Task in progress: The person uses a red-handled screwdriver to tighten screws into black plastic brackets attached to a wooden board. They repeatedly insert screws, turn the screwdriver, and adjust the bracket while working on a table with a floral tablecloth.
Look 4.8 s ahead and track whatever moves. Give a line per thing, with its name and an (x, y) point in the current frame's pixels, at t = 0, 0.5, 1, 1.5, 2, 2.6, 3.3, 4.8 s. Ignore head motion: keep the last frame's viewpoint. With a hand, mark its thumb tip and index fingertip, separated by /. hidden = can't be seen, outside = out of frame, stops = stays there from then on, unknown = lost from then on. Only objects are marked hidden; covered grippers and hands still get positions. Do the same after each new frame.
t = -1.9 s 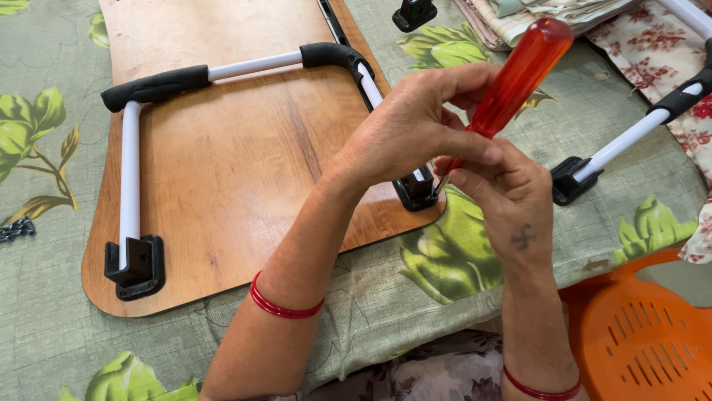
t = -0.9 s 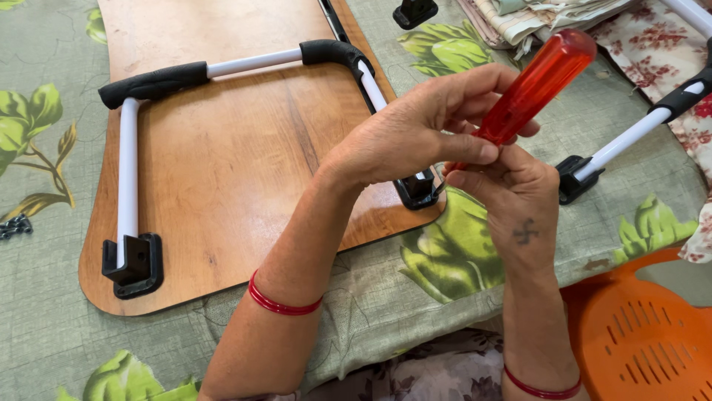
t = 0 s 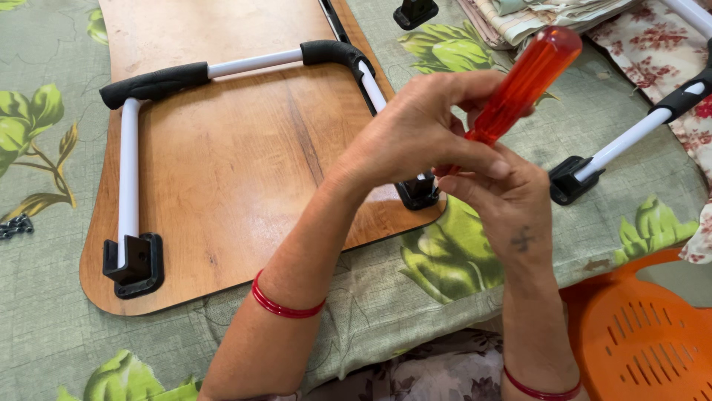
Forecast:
red-handled screwdriver: (513, 97) (519, 93) (522, 94) (535, 96) (535, 102) (529, 97) (530, 103) (549, 104)
left hand: (508, 170)/(526, 99) (497, 162)/(518, 96) (493, 156)/(518, 94) (496, 155)/(523, 88) (511, 168)/(528, 100) (507, 158)/(533, 98) (497, 163)/(527, 101) (507, 165)/(531, 94)
right hand: (445, 177)/(448, 154) (452, 171)/(452, 149) (456, 170)/(456, 145) (459, 166)/(458, 147) (453, 170)/(455, 156) stops

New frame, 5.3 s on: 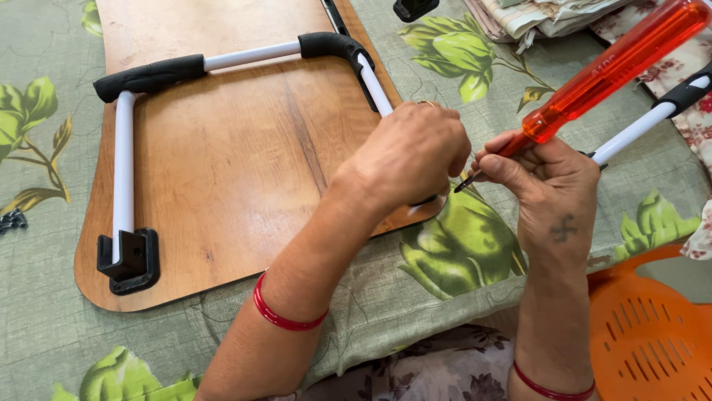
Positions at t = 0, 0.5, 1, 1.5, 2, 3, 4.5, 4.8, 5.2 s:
red-handled screwdriver: (595, 82) (593, 82) (589, 84) (588, 85) (591, 85) (597, 87) (581, 100) stops
left hand: (435, 175)/(445, 176) (458, 161)/(444, 172) (471, 169)/(454, 172) (456, 168)/(446, 173) (441, 177)/(436, 177) (439, 183)/(431, 184) (458, 166)/(460, 158) (462, 172)/(474, 148) (474, 157)/(479, 144)
right hand: (487, 157)/(493, 143) (487, 160)/(493, 145) (483, 161)/(490, 144) (481, 162)/(490, 146) (483, 163)/(491, 147) (487, 166)/(497, 148) (472, 171)/(477, 154) (480, 162)/(481, 149) (483, 162)/(480, 152)

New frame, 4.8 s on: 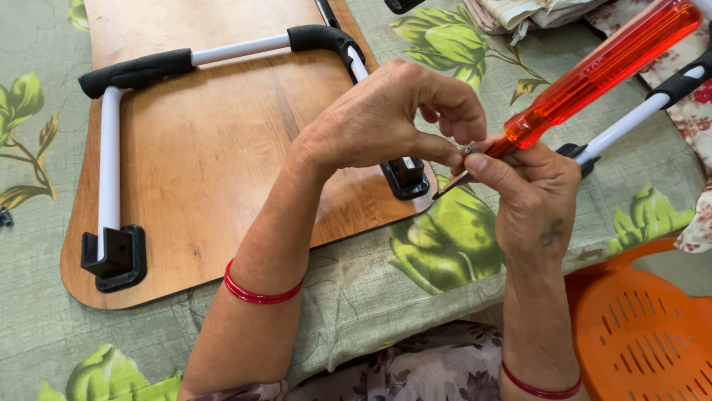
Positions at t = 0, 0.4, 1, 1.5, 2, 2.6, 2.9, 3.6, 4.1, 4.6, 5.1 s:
red-handled screwdriver: (584, 85) (583, 86) (511, 88) (186, 84) (75, 93) (113, 76) (215, 53) (569, 56) (560, 51) (531, 48) (489, 58)
left hand: (458, 165)/(470, 141) (470, 151)/(475, 137) (416, 137)/(416, 132) (73, 162)/(71, 156) (12, 202)/(1, 193) outside (53, 190)/(46, 185) (433, 151)/(427, 138) (415, 151)/(421, 141) (408, 167)/(421, 116) (407, 177)/(410, 101)
right hand: (477, 155)/(479, 142) (480, 156)/(477, 145) (419, 156)/(414, 147) (114, 195)/(108, 176) (16, 182)/(7, 170) (48, 172)/(50, 151) (155, 143)/(165, 92) (496, 83)/(513, 68) (480, 103)/(526, 57) (463, 118)/(494, 49) (439, 118)/(463, 57)

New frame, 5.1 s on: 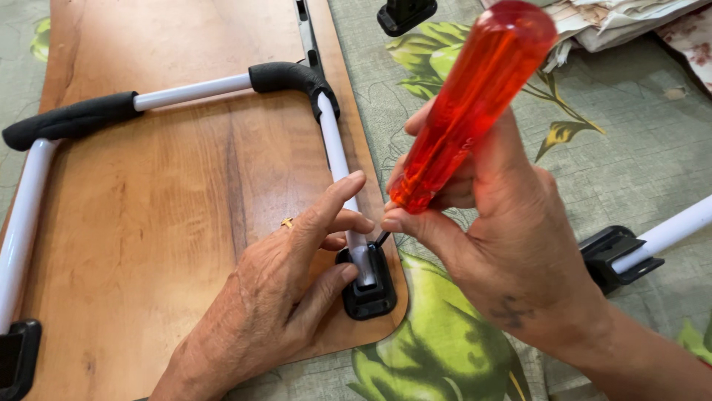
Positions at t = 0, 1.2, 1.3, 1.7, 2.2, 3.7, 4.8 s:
red-handled screwdriver: (458, 125) (464, 107) (468, 112) (463, 128) (456, 130) (348, 174) (344, 160)
left hand: (351, 271)/(352, 172) (351, 275)/(350, 173) (351, 275)/(350, 175) (351, 274)/(350, 176) (353, 275)/(349, 174) (367, 212)/(360, 115) (368, 213)/(378, 132)
right hand: (379, 212)/(416, 122) (391, 195)/(438, 98) (391, 201)/(431, 114) (387, 212)/(419, 128) (381, 219)/(409, 135) (367, 250)/(354, 212) (359, 243)/(349, 204)

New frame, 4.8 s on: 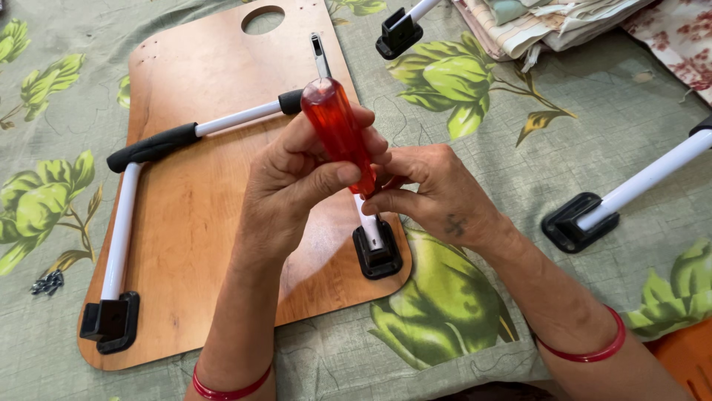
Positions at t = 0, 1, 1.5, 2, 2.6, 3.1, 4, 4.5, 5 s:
red-handled screwdriver: (342, 143) (348, 135) (343, 136) (348, 133) (348, 125) (337, 129) (337, 136) (331, 131) (341, 132)
left hand: (356, 172)/(359, 117) (359, 171)/(358, 125) (385, 187)/(344, 134) (359, 176)/(352, 118) (353, 171)/(351, 98) (374, 173)/(334, 128) (377, 190)/(362, 124) (374, 184)/(360, 136) (358, 178)/(352, 129)
right hand: (362, 209)/(351, 180) (360, 205)/(358, 192) (358, 209)/(363, 196) (359, 206)/(356, 192) (363, 205)/(358, 190) (362, 208)/(362, 189) (360, 210)/(354, 192) (361, 225)/(359, 205) (364, 209)/(353, 191)

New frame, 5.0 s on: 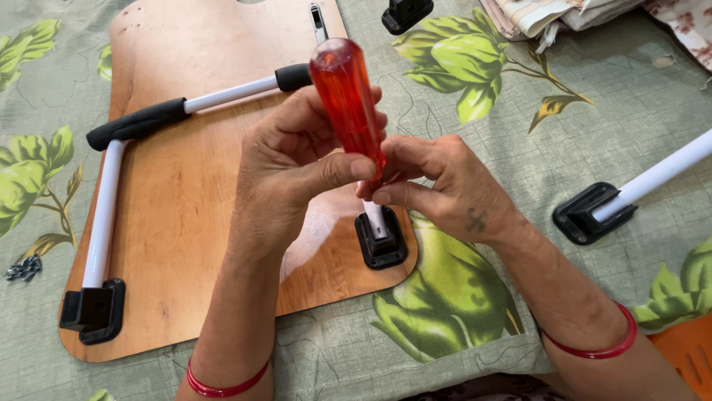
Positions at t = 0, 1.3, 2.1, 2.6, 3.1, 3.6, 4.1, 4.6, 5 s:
red-handled screwdriver: (352, 114) (347, 113) (353, 125) (349, 114) (349, 119) (343, 116) (328, 119) (328, 120) (346, 107)
left hand: (371, 164)/(366, 110) (376, 168)/(367, 99) (391, 192)/(382, 124) (372, 173)/(368, 109) (361, 178)/(370, 109) (371, 187)/(378, 125) (380, 178)/(377, 128) (385, 192)/(379, 144) (367, 180)/(377, 111)
right hand: (373, 197)/(361, 177) (372, 194)/(361, 177) (365, 209)/(355, 188) (370, 199)/(364, 181) (370, 198)/(365, 177) (367, 198)/(353, 171) (362, 200)/(359, 184) (366, 206)/(359, 187) (371, 197)/(365, 180)

